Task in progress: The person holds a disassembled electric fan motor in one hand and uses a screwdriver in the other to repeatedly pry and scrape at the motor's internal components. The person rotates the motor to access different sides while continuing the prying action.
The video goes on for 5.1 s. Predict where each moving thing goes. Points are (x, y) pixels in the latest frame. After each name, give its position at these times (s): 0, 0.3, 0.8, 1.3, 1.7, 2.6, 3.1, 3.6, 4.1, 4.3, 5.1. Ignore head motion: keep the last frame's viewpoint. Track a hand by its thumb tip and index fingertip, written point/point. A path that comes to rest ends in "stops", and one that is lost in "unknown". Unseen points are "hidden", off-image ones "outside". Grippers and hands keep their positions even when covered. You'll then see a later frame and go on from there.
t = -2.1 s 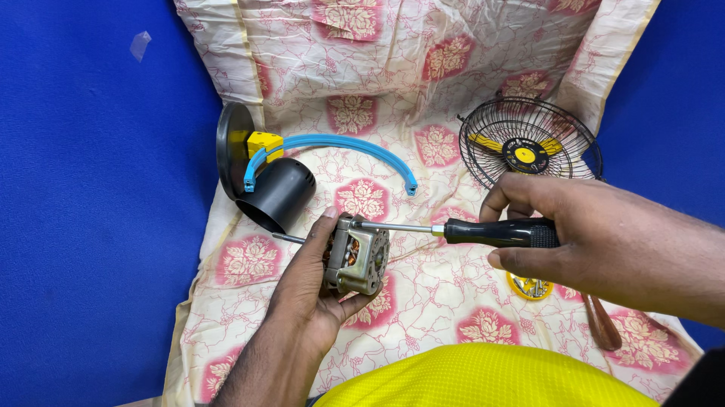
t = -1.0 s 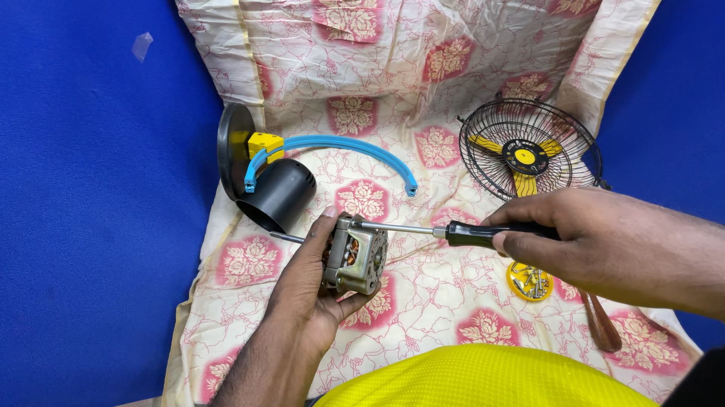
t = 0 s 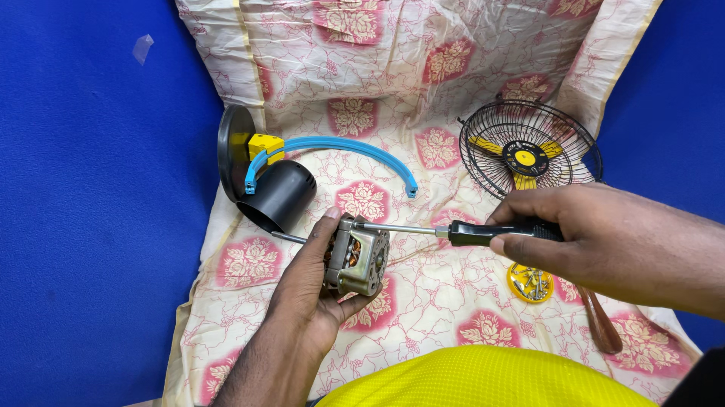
right hand: (498, 250)/(503, 242) (495, 247)/(499, 243) (492, 240)/(496, 243) (496, 243)/(504, 250) (495, 231)/(518, 241) (501, 254)/(507, 243) (500, 250)/(509, 253) (497, 249)/(503, 251) (495, 250)/(508, 248) (503, 261)/(505, 243) (498, 258)/(495, 236)

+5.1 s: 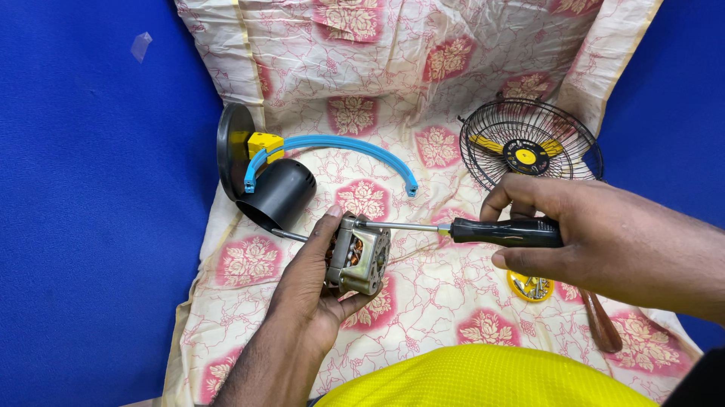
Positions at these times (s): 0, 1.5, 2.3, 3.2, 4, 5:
right hand: (499, 259)/(496, 237) (501, 250)/(509, 252) (493, 255)/(493, 235) (499, 256)/(501, 235) (507, 264)/(499, 233) (499, 251)/(500, 247)

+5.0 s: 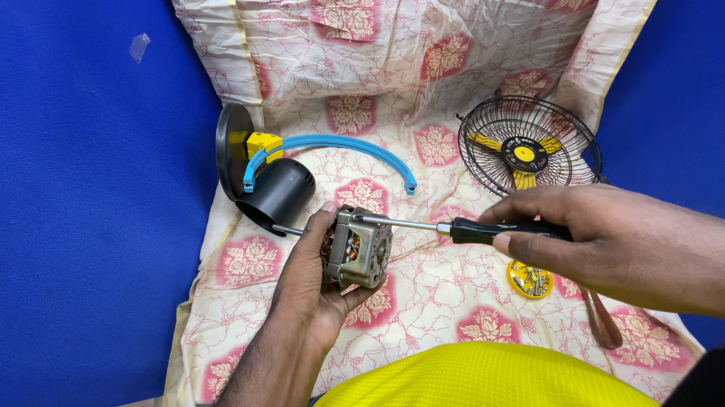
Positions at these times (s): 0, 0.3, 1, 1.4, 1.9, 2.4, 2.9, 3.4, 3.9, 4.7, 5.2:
right hand: (498, 247)/(500, 243) (497, 248)/(492, 229) (488, 255)/(482, 228) (505, 252)/(505, 242) (486, 255)/(488, 224) (500, 262)/(501, 239) (501, 257)/(502, 237) (498, 244)/(496, 239) (499, 245)/(505, 247) (501, 249)/(509, 241) (504, 246)/(510, 247)

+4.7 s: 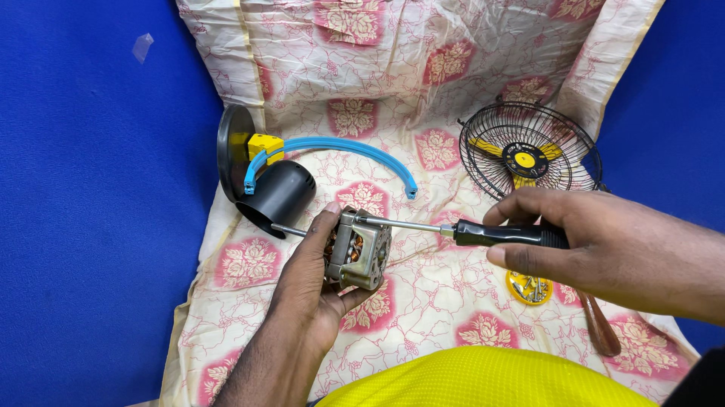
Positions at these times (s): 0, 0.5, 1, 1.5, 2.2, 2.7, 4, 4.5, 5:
right hand: (503, 256)/(510, 248) (506, 253)/(512, 253) (507, 257)/(509, 254) (508, 251)/(515, 253) (495, 255)/(493, 230) (500, 255)/(498, 245) (496, 263)/(497, 237) (507, 261)/(504, 243) (506, 257)/(517, 257)

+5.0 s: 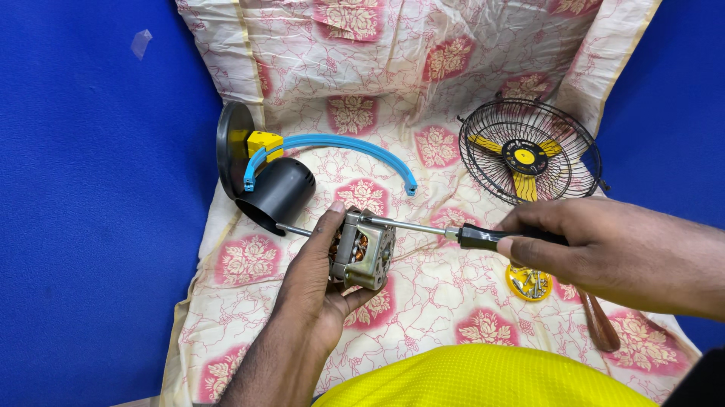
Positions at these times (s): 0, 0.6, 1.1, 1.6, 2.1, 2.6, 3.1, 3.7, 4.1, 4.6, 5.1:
left hand: (336, 203)/(353, 227) (336, 202)/(353, 227) (336, 202)/(354, 227) (336, 201)/(350, 228) (339, 201)/(353, 226) (338, 200)/(354, 226) (339, 201)/(355, 224) (337, 200)/(353, 223) (321, 196)/(347, 216) (328, 197)/(350, 221) (335, 198)/(352, 222)
right hand: (507, 254)/(518, 253) (513, 257)/(520, 254) (508, 243)/(515, 253) (507, 246)/(505, 244) (505, 250)/(508, 238) (493, 252)/(498, 229) (499, 256)/(500, 226) (508, 245)/(519, 247) (509, 242)/(512, 242) (518, 243)/(527, 248) (513, 249)/(520, 246)

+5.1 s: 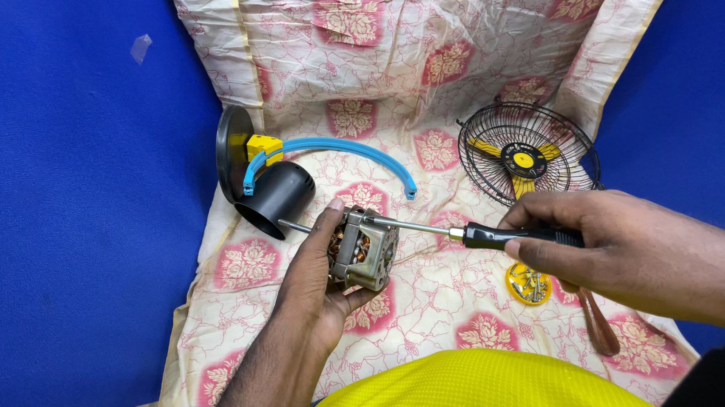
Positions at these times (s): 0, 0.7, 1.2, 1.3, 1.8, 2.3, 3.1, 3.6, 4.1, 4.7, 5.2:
right hand: (513, 251)/(519, 249) (510, 255)/(518, 246) (512, 250)/(519, 253) (515, 255)/(523, 250) (509, 248)/(514, 247) (510, 256)/(517, 255) (512, 253)/(518, 260) (503, 259)/(502, 256) (490, 257)/(493, 236) (504, 269)/(507, 250) (509, 269)/(505, 249)

